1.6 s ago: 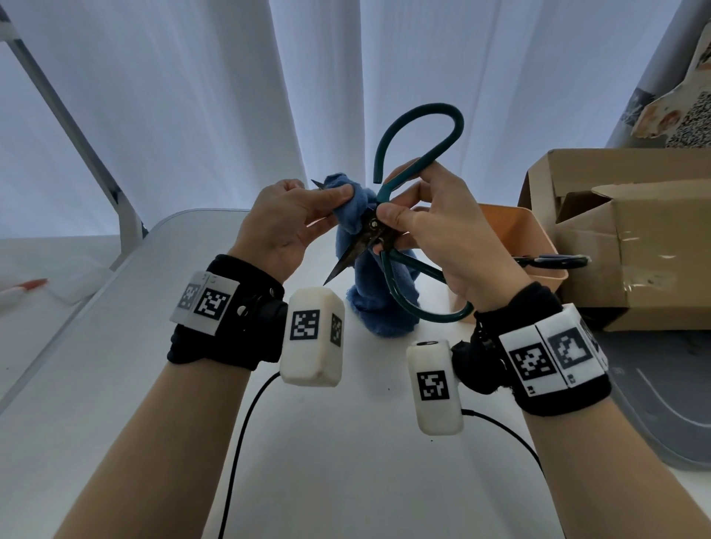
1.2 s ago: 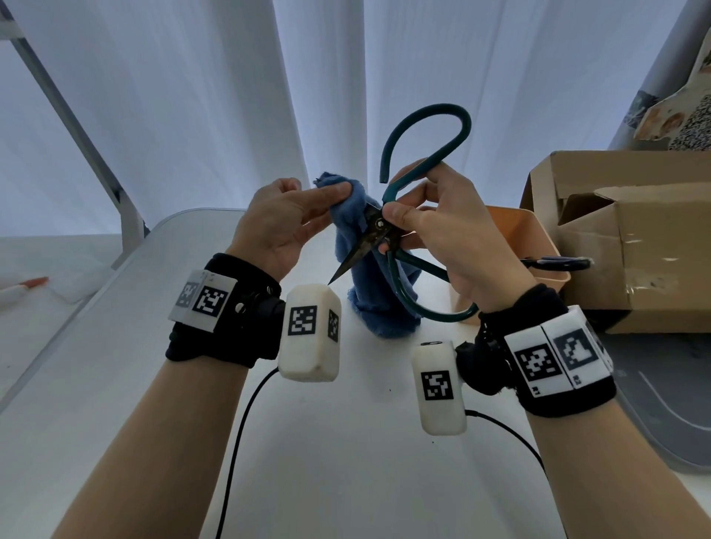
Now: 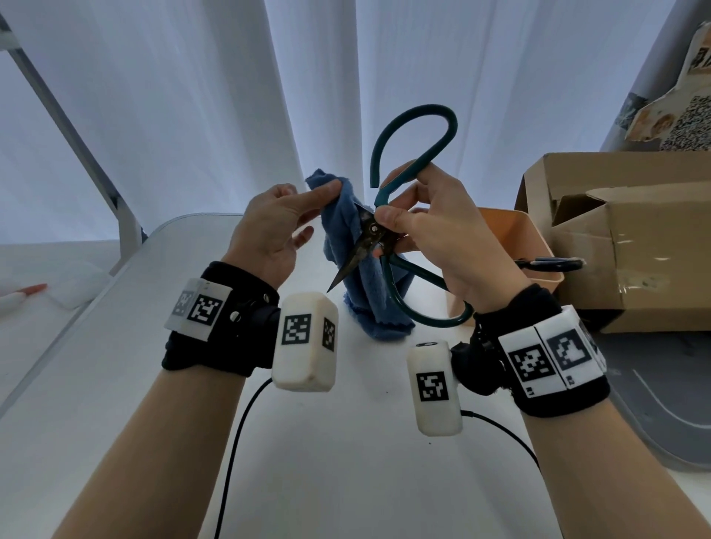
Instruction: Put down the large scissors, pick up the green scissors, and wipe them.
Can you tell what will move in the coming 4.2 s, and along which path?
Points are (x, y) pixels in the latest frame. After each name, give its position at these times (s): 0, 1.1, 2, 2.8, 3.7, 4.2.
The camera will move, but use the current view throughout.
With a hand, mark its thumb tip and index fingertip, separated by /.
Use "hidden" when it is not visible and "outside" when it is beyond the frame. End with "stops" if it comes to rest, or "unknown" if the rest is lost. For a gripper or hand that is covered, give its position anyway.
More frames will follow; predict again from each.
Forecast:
green-handled scissors: (383, 230) (401, 229) (406, 241) (399, 245) (394, 247) (393, 249)
blue cloth: (364, 270) (331, 281) (334, 292) (347, 283) (349, 291) (348, 292)
left hand: (336, 188)/(294, 195) (304, 208)/(299, 220) (313, 267)/(304, 259) (379, 247)/(382, 217) (374, 239)/(375, 231) (360, 236)/(377, 232)
right hand: (378, 208)/(384, 187) (396, 205)/(404, 183) (398, 219)/(402, 195) (388, 227)/(387, 199) (386, 229)/(380, 202) (384, 231)/(381, 202)

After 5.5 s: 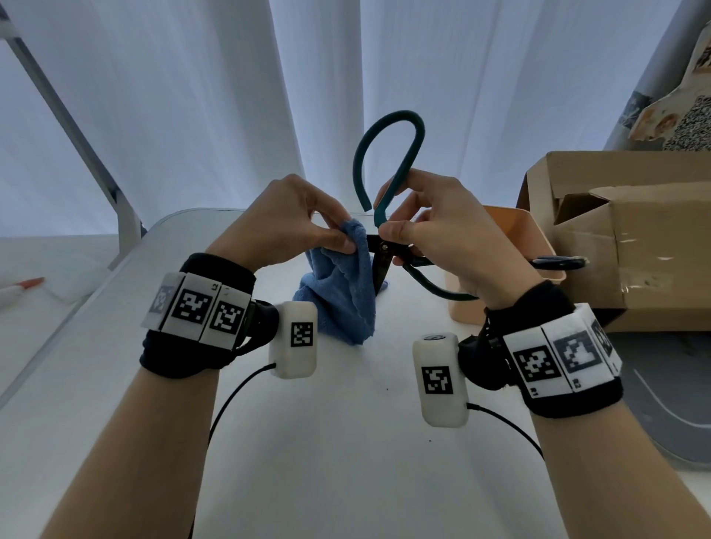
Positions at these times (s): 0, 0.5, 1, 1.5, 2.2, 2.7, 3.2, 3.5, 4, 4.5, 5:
green-handled scissors: (389, 244) (414, 210) (399, 219) (392, 229) (396, 238) (411, 195) (412, 176) (371, 179) (339, 162) (440, 188) (514, 240)
blue cloth: (344, 287) (327, 256) (380, 276) (378, 279) (327, 234) (329, 283) stops
left hand: (353, 244)/(358, 231) (304, 202)/(304, 201) (369, 210)/(380, 208) (369, 210)/(372, 205) (277, 160)/(283, 161) (334, 244)/(334, 233) (376, 240)/(383, 232) (321, 236)/(329, 230) (307, 208)/(315, 199) (402, 202)/(402, 201) (485, 225)/(471, 235)
right hand: (381, 226)/(376, 196) (411, 192)/(420, 174) (397, 194)/(407, 178) (388, 209)/(397, 185) (390, 213)/(396, 188) (418, 177)/(427, 163) (422, 165)/(426, 165) (441, 142)/(419, 161) (389, 231)/(378, 237) (479, 231)/(488, 188) (575, 220)/(563, 231)

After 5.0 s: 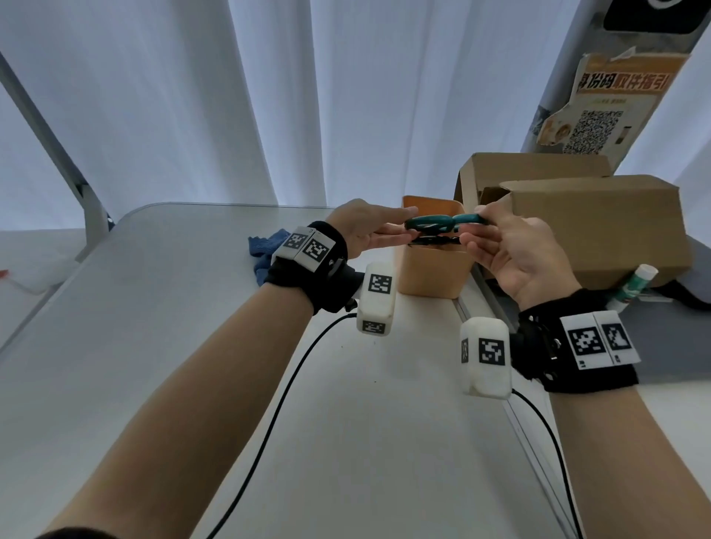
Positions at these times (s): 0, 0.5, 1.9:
green-handled scissors: (441, 223) (430, 234) (447, 231)
blue cloth: (267, 252) (267, 252) (360, 256)
left hand: (416, 210)/(408, 220) (403, 217)/(395, 226) (344, 240)/(357, 232)
right hand: (478, 204)/(471, 213) (477, 213)/(474, 212) (362, 228)/(360, 221)

